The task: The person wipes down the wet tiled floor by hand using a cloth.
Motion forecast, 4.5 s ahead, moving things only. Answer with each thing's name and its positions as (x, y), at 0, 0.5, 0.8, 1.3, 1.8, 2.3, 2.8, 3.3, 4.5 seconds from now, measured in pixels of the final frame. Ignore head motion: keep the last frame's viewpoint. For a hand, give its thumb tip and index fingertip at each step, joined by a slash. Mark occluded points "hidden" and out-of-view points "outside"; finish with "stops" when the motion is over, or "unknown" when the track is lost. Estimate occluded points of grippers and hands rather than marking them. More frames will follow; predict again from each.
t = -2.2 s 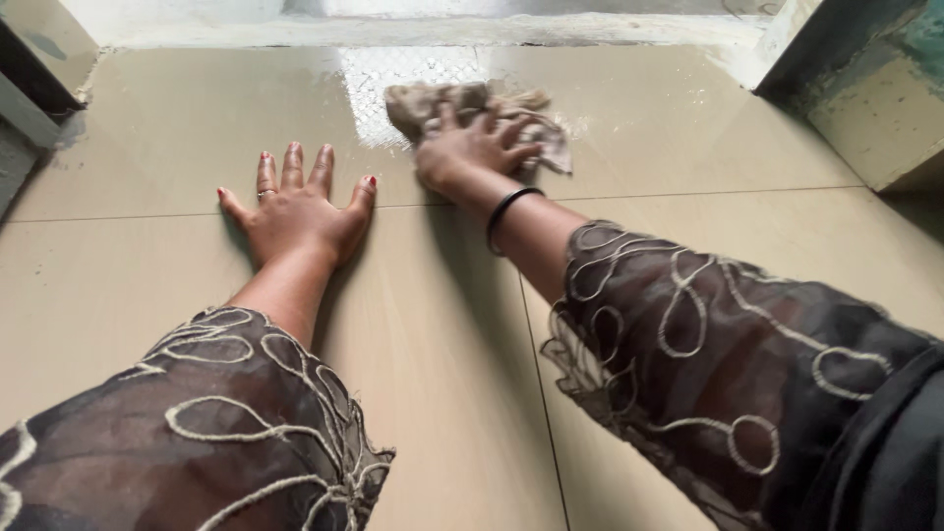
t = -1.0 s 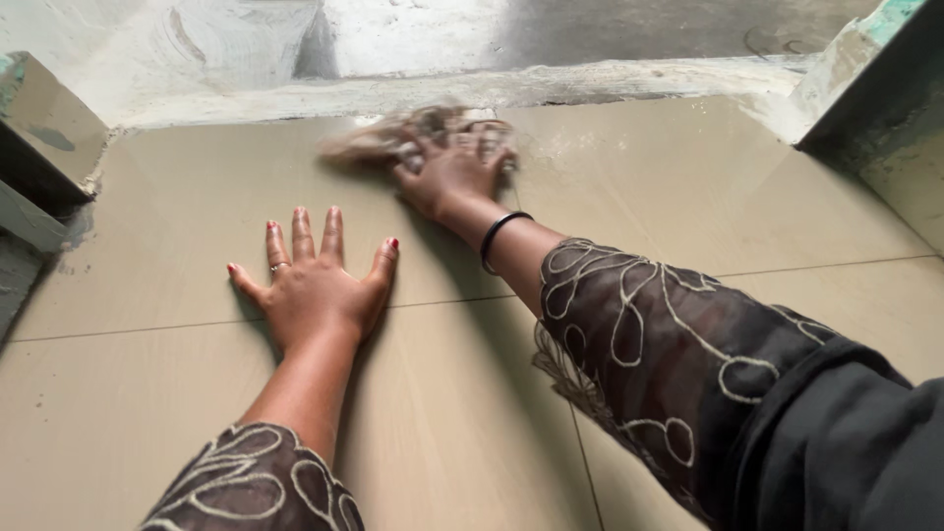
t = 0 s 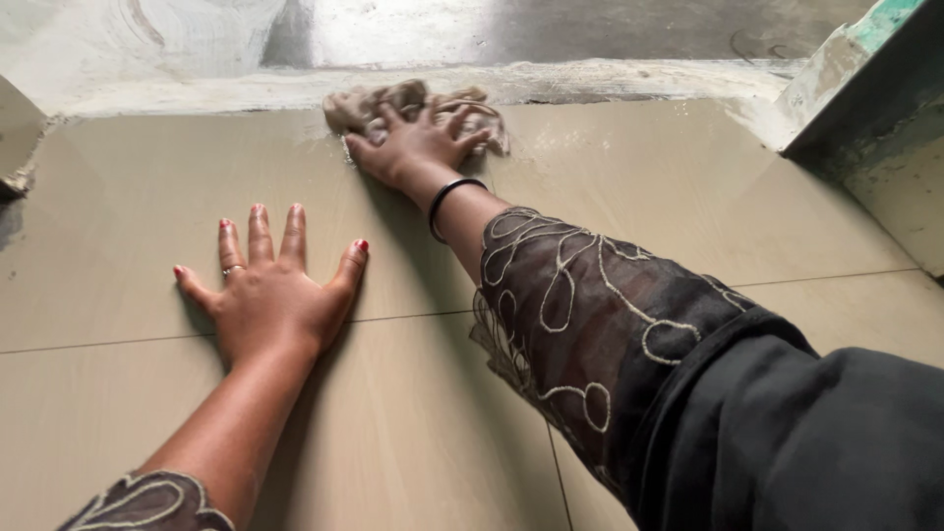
crumpled beige cleaning cloth: (416, 115) (403, 109) (357, 139) (306, 170) (333, 186) (369, 280) (409, 395) (420, 465) (437, 433)
left hand: (359, 253)/(291, 206) (358, 249)/(291, 203) (361, 253)/(285, 208) (340, 265)/(255, 198) (345, 241)/(304, 177) (402, 357)/(339, 278) (437, 481)/(372, 391) outside/(374, 464) (442, 516)/(384, 431)
right hand: (350, 138)/(395, 100) (346, 147)/(386, 97) (280, 184)/(326, 123) (249, 202)/(270, 174) (273, 223)/(306, 196) (311, 335)/(341, 293) (348, 479)/(380, 407) outside/(386, 480) outside/(405, 453)

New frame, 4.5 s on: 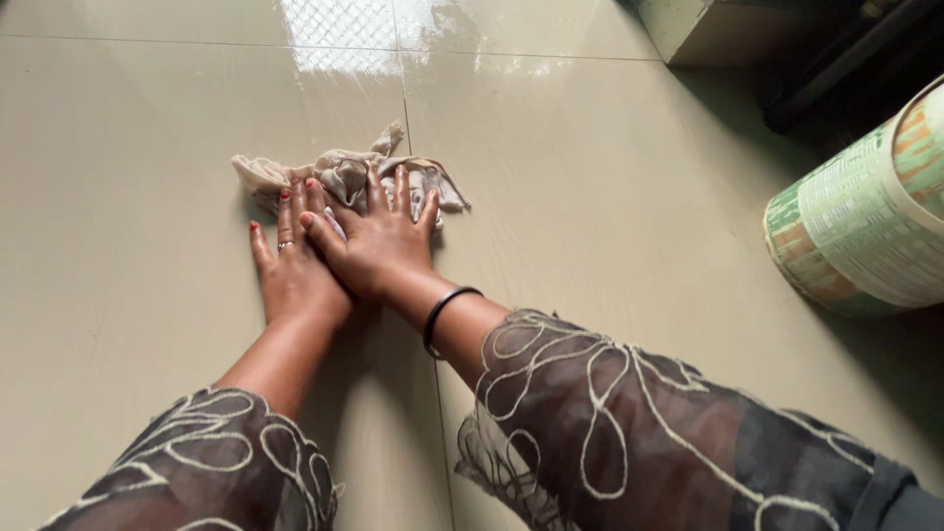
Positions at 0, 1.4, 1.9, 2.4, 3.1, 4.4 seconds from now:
crumpled beige cleaning cloth: (351, 180) (368, 198) (368, 247) (333, 217) (337, 178) (331, 171)
left hand: (356, 249)/(310, 180) (376, 275)/(330, 201) (354, 320)/(323, 250) (331, 258)/(302, 210) (332, 186)/(330, 149) (376, 192)/(323, 138)
right hand: (305, 225)/(327, 199) (326, 242)/(342, 209) (343, 286)/(343, 250) (324, 237)/(328, 166) (394, 166)/(395, 125) (393, 176)/(380, 134)

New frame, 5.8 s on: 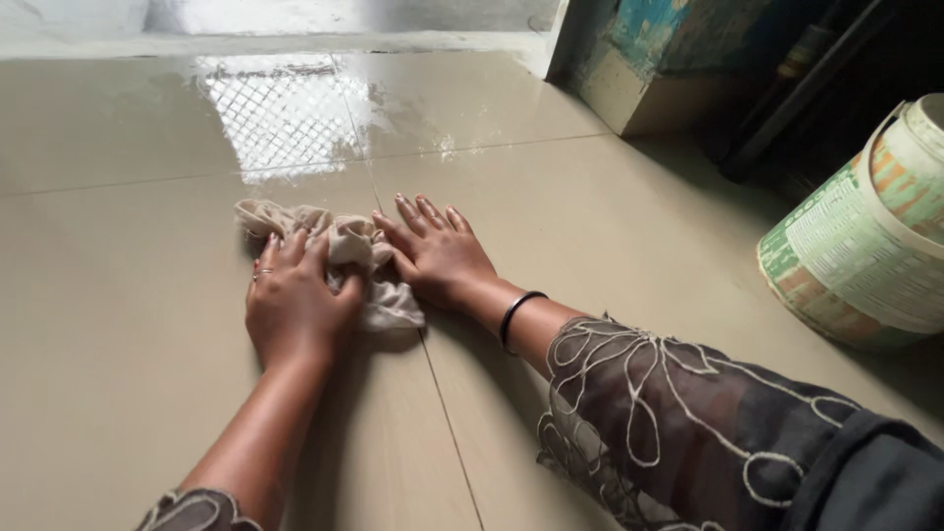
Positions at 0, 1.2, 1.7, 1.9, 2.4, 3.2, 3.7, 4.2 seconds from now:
crumpled beige cleaning cloth: (336, 254) (323, 268) (282, 229) (277, 233) (311, 230) (345, 221) (314, 240) (235, 224)
left hand: (348, 274)/(318, 227) (368, 304)/(314, 249) (312, 248)/(267, 194) (312, 260)/(268, 210) (343, 267)/(306, 214) (386, 250)/(352, 191) (375, 278)/(334, 215) (289, 249)/(233, 204)
right hand: (385, 250)/(373, 209) (386, 251)/(383, 206) (371, 281)/(368, 234) (375, 266)/(364, 230) (406, 246)/(394, 207) (420, 238)/(407, 202) (390, 236)/(400, 190) (391, 238)/(404, 191)

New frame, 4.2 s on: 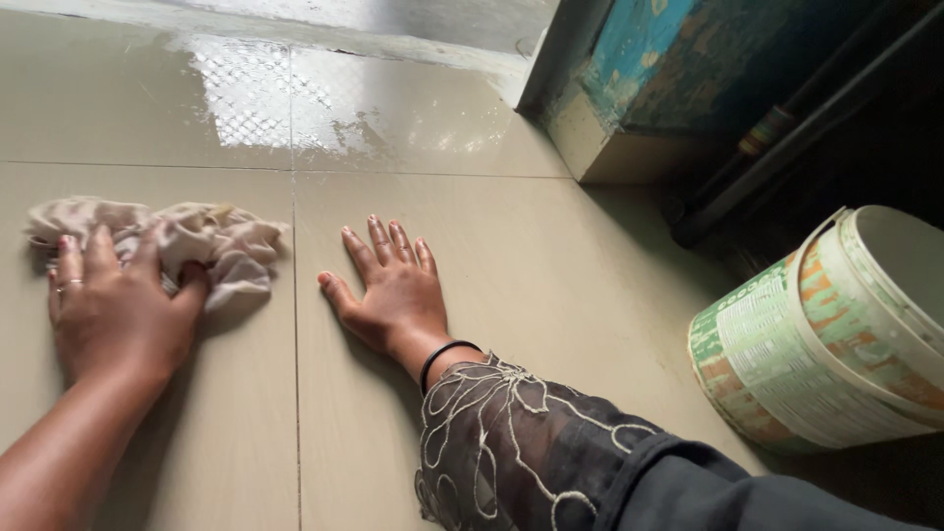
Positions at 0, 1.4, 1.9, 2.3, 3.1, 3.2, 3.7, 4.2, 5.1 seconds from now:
crumpled beige cleaning cloth: (162, 248) (188, 262) (325, 301) (161, 258) (160, 263) (186, 270) (211, 262) (287, 275) (294, 219)
left hand: (220, 277)/(163, 226) (190, 299)/(175, 238) (344, 358)/(333, 281) (190, 290)/(137, 227) (187, 296)/(137, 234) (229, 300)/(180, 233) (230, 295)/(187, 232) (313, 317)/(276, 249) (185, 267)/(133, 235)
right hand: (325, 281)/(349, 229) (354, 266)/(362, 225) (363, 266)/(360, 226) (360, 260)/(365, 223) (356, 264)/(359, 228) (356, 265)/(359, 228) (356, 264)/(359, 227) (362, 260)/(358, 227) (234, 217)/(236, 187)

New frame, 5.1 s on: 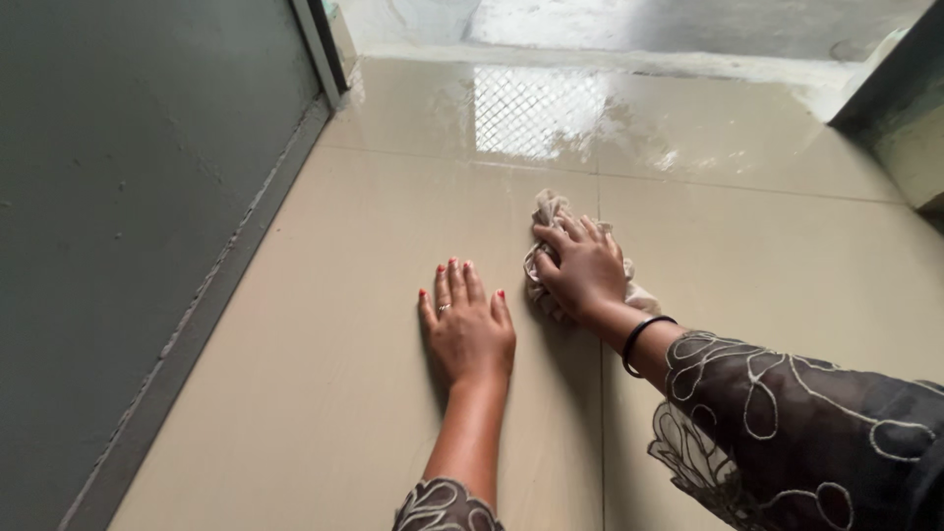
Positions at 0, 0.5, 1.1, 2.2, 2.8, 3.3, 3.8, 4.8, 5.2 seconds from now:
crumpled beige cleaning cloth: (578, 263) (562, 262) (548, 270) (547, 298) (577, 289) (582, 277) (521, 303) (566, 277) (490, 297)
left hand: (495, 293)/(463, 264) (497, 290)/(470, 258) (489, 299)/(464, 266) (479, 316)/(460, 278) (474, 314)/(459, 279) (475, 315)/(462, 281) (473, 308)/(458, 280) (475, 313)/(460, 273) (467, 315)/(435, 263)
right hand: (534, 257)/(534, 232) (518, 257)/(516, 230) (513, 274)/(501, 246) (506, 306)/(519, 264) (531, 279)/(542, 245) (549, 273)/(551, 246) (482, 308)/(482, 275) (538, 270)/(546, 246) (513, 253)/(511, 219)

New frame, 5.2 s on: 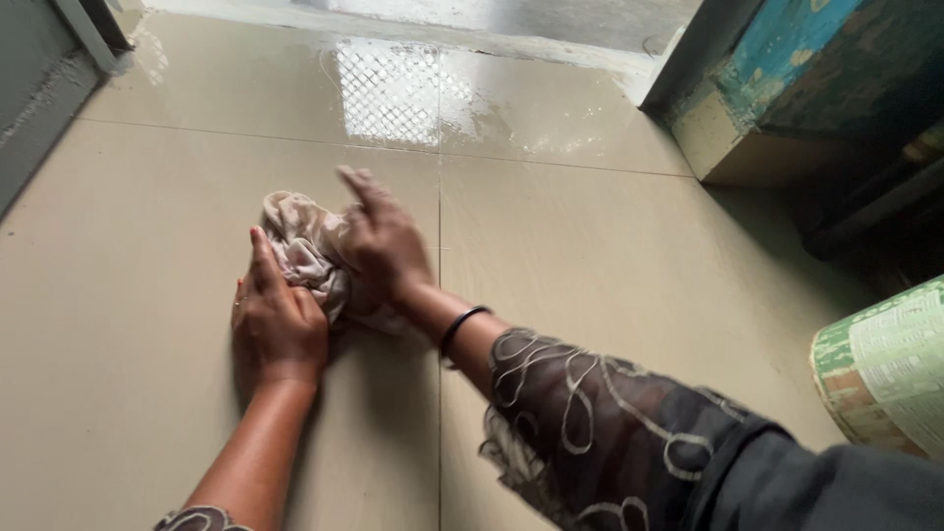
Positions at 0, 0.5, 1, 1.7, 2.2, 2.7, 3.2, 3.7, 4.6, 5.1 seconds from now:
crumpled beige cleaning cloth: (322, 263) (347, 277) (341, 263) (349, 248) (351, 246) (369, 279) (337, 260) (333, 297) (339, 264) (299, 256)
left hand: (294, 284)/(247, 225) (348, 276)/(262, 230) (347, 285)/(316, 235) (390, 285)/(359, 235) (383, 286)/(351, 230) (384, 324)/(360, 270) (380, 301)/(337, 245) (370, 338)/(337, 276) (378, 292)/(333, 258) (325, 287)/(292, 245)
right hand: (343, 211)/(343, 173) (399, 250)/(399, 215) (408, 244)/(406, 216) (408, 266)/(407, 221) (408, 267)/(410, 223) (411, 286)/(408, 241) (408, 270)/(410, 228) (401, 269)/(402, 228) stops

